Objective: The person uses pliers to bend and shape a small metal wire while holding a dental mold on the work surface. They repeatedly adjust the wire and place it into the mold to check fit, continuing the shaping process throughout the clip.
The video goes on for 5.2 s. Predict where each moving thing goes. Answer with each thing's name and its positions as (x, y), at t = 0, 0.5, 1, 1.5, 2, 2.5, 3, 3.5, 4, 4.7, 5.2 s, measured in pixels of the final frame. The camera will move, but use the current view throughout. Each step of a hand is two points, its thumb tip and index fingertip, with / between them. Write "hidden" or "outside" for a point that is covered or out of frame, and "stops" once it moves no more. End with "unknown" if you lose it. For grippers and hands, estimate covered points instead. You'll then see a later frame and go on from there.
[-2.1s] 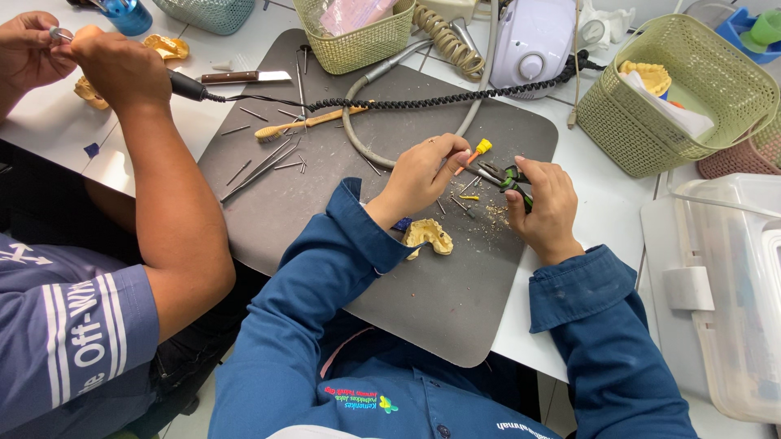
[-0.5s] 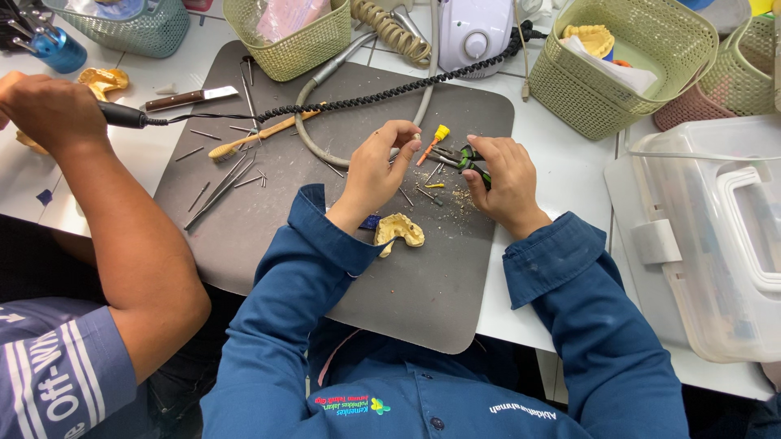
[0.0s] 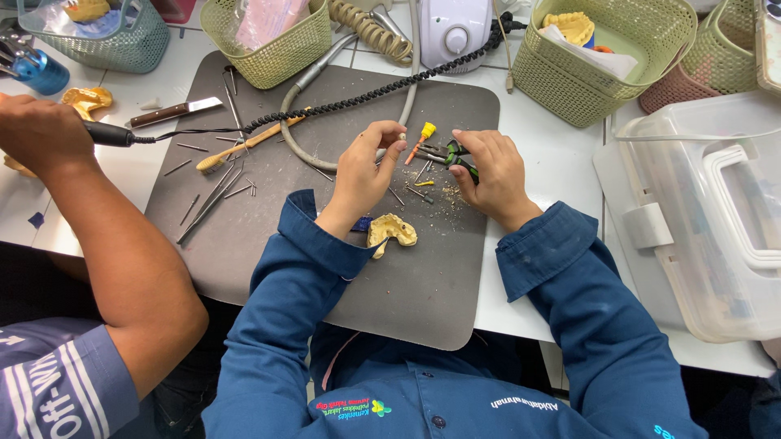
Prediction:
green and black pliers: (451, 154) (453, 154) (454, 153) (452, 157) (455, 166) (456, 166) (454, 167) (455, 165) (455, 164) (486, 141) (492, 128)
tiny metal wire piece: (403, 137) (408, 145) (401, 145) (405, 149) (414, 154) (417, 157) (415, 156) (414, 155) (413, 154) (412, 155) (410, 159)
left hand: (402, 143)/(399, 130) (407, 148)/(407, 140) (396, 140)/(401, 144) (407, 152)/(401, 143) (414, 159)/(412, 145) (415, 163)/(417, 149) (415, 161)/(415, 147) (414, 159)/(413, 147) (412, 159)/(412, 149) (414, 161)/(408, 149) (404, 152)/(406, 159)
right hand: (446, 164)/(458, 134) (447, 167)/(460, 134) (447, 165)/(460, 133) (447, 169)/(459, 133) (445, 177)/(461, 146) (447, 176)/(463, 147) (445, 178)/(460, 147) (444, 177)/(460, 147) (445, 174)/(460, 145) (481, 150)/(489, 124) (486, 138)/(495, 110)

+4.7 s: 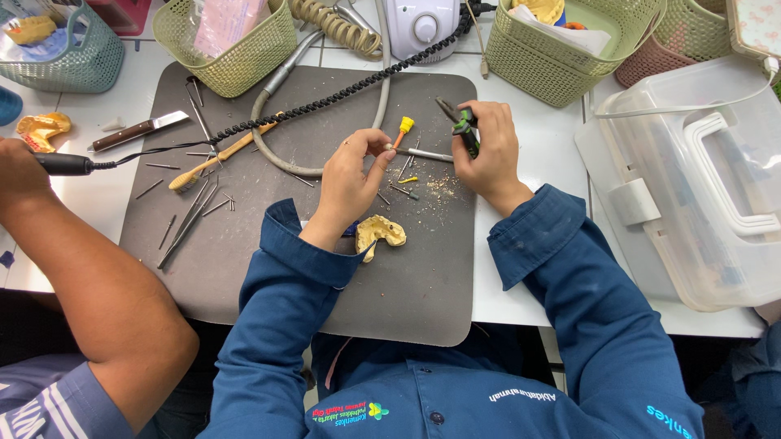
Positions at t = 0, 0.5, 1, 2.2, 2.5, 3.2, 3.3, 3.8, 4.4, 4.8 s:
green and black pliers: (464, 124) (469, 111) (477, 116) (477, 125) (476, 123) (469, 122) (458, 131) (442, 149) (439, 149) (453, 127)
tiny metal wire piece: (389, 146) (388, 151) (394, 154) (378, 160) (378, 156) hidden hidden hidden hidden hidden
left hand: (392, 153)/(385, 141) (380, 144)/(384, 152) (398, 159)/(390, 151) (378, 166)/(376, 155) (379, 159)/(372, 152) (388, 161)/(378, 139) (391, 155)/(385, 135) (400, 156)/(400, 150) (399, 159)/(397, 153) (385, 157)/(389, 151)
right hand: (460, 134)/(464, 108) (464, 121)/(470, 93) (467, 120)/(485, 112) (467, 131)/(492, 126) (465, 129)/(489, 124) (456, 128)/(479, 117) (444, 141)/(468, 123) (431, 162)/(451, 134) (432, 158)/(444, 126) (443, 139)/(458, 110)

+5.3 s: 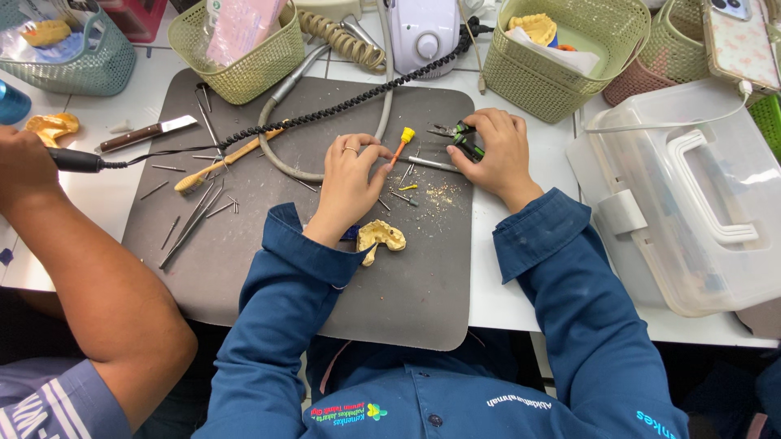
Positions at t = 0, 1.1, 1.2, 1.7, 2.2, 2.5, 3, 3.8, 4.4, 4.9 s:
green and black pliers: (460, 135) (446, 156) (460, 141) (467, 137) (450, 149) (461, 137) (449, 161) (445, 178) (442, 175) (441, 166)
silver craft knife: (434, 165) (433, 144) (447, 125) (448, 136) stops
small yellow pin: (409, 187) (409, 187) (409, 187) (409, 187) (409, 187) (409, 187) (409, 187) (409, 187) (407, 182) (404, 165)
left hand: (387, 168)/(386, 155) (389, 171)/(381, 157) (390, 172)/(382, 158) (393, 173)/(387, 154) (391, 173)/(389, 153) (394, 177)/(392, 157) (386, 177)/(390, 156) (393, 178)/(395, 161) (400, 185)/(399, 178) (402, 166)/(400, 161)
right hand: (448, 149)/(464, 122) (450, 165)/(445, 142) (456, 149)/(456, 127) (461, 141)/(466, 120) (449, 159)/(449, 137) (449, 149)/(465, 125) (445, 157)/(456, 155) (454, 166)/(454, 163) (454, 163)/(453, 160) (454, 157)/(453, 151)

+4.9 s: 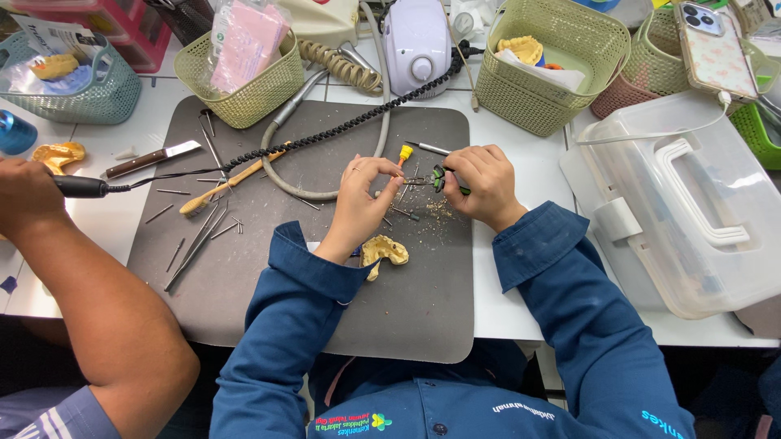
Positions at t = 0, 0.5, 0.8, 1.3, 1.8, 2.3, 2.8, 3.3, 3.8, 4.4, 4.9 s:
green and black pliers: (438, 179) (449, 167) (439, 171) (436, 180) (437, 182) (441, 180) (442, 179) (440, 177) (439, 181) (440, 179) (432, 176)
small yellow pin: (403, 179) (398, 160) (406, 168) (413, 179) (412, 179) (410, 179) (413, 179) (416, 179) (417, 180) (418, 178) (412, 172)
left hand: (401, 180)/(399, 176) (393, 163)/(397, 157) (401, 175)/(403, 169) (407, 183)/(407, 174) (407, 184)/(407, 176) (411, 187)/(411, 174) (411, 187)/(408, 183) (410, 187)/(408, 179) (411, 187)/(407, 180) (415, 191)/(408, 189) (407, 183)/(403, 178)
right hand: (451, 170)/(450, 165) (443, 176)/(456, 146) (422, 193)/(446, 156) (426, 187)/(440, 164) (434, 191)/(441, 166) (434, 186)/(442, 168) (442, 182)/(446, 170) (440, 184)/(442, 160) (437, 187)/(442, 167) (439, 180)/(444, 169) (428, 184)/(431, 167)

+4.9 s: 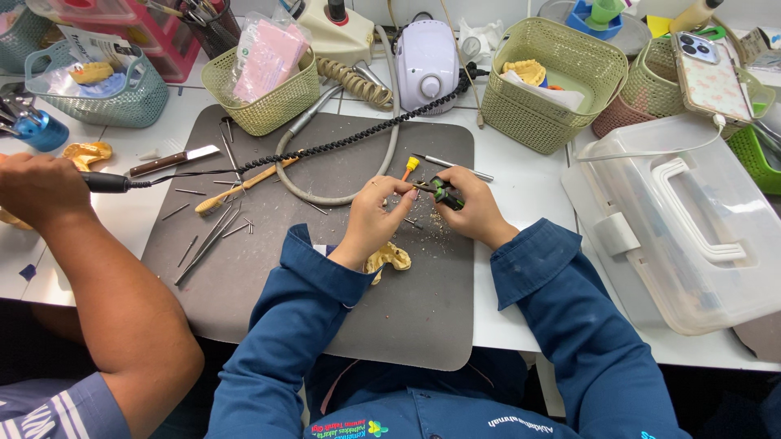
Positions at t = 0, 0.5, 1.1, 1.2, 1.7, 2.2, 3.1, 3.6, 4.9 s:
small yellow pin: (419, 185) (415, 185) (414, 184) (415, 184) (412, 173) (407, 164) (414, 180) (420, 187) (428, 201)
left hand: (413, 196)/(410, 190) (410, 192)/(408, 183) (410, 191)/(408, 182) (410, 191)/(406, 183) (411, 182)/(404, 178) (411, 179)/(404, 176) (413, 188)/(405, 183) (417, 196)/(414, 189) (422, 208)/(417, 200)

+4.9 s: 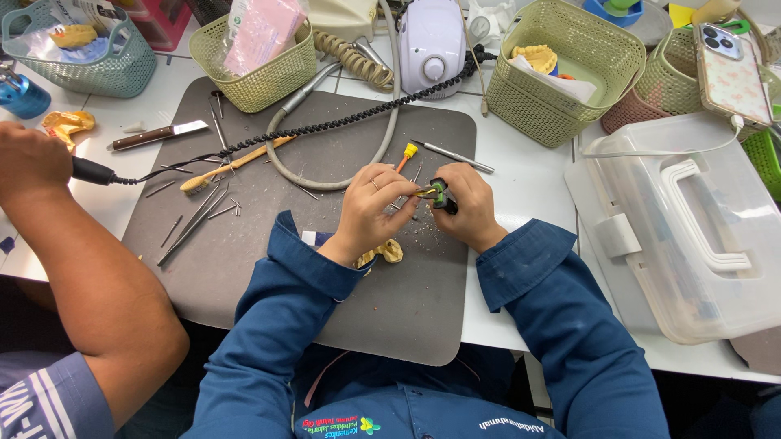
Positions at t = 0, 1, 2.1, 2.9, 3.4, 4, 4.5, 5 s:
left hand: (417, 198)/(413, 190) (418, 198)/(419, 191) (414, 194)/(411, 187) (415, 194)/(412, 188) (411, 195)/(408, 189) (410, 197)/(409, 191) (409, 192)/(405, 190) (406, 187)/(403, 187)
right hand: (432, 194)/(438, 178) (427, 192)/(439, 183) (430, 196)/(435, 182) (427, 195)/(436, 185) (425, 200)/(427, 188) (423, 199)/(428, 191) (421, 198)/(427, 185) (426, 196)/(429, 180)

